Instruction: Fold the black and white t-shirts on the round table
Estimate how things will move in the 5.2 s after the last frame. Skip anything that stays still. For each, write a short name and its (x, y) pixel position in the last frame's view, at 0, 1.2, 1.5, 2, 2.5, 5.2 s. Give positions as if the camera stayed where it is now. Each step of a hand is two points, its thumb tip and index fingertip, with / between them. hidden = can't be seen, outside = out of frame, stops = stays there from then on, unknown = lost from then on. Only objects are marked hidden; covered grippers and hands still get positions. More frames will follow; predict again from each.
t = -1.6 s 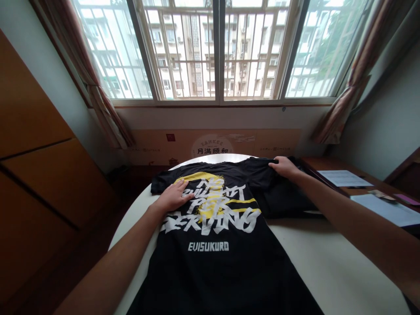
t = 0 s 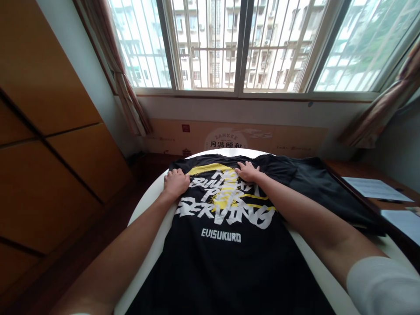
left hand: (187, 174)/(181, 173) (186, 176)/(188, 170) (184, 176)/(188, 171) (179, 174)/(176, 169) (176, 174)/(177, 170) (217, 161)/(212, 160)
right hand: (234, 168)/(238, 162) (174, 265)/(171, 227) outside/(158, 310) outside unknown

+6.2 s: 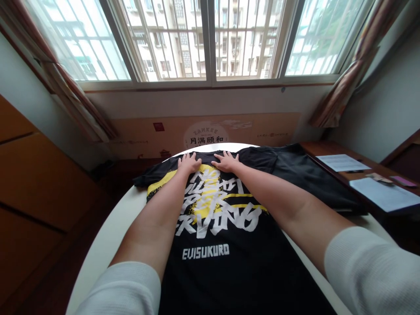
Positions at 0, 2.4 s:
left hand: (200, 158)/(194, 153) (264, 158)/(264, 159)

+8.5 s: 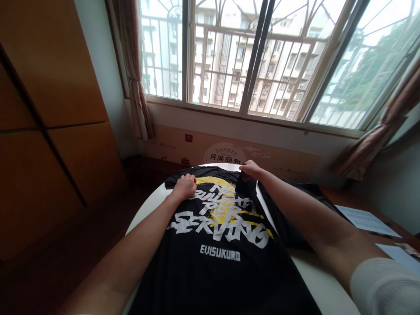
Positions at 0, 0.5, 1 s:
right hand: (236, 170)/(239, 171) (232, 173)/(234, 176) (243, 197)/(245, 200)

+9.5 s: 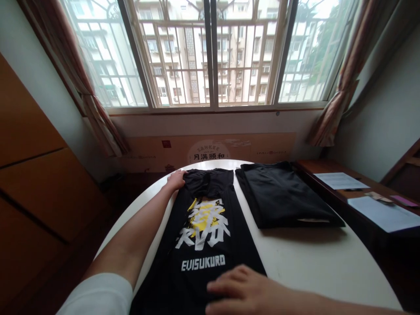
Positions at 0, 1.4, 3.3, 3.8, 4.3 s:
left hand: (183, 182)/(187, 174) (192, 172)/(189, 169) unknown
right hand: outside/(202, 293) (211, 176)/(216, 178) (205, 232)/(199, 235) (215, 236)/(209, 233) (205, 237)/(198, 226)

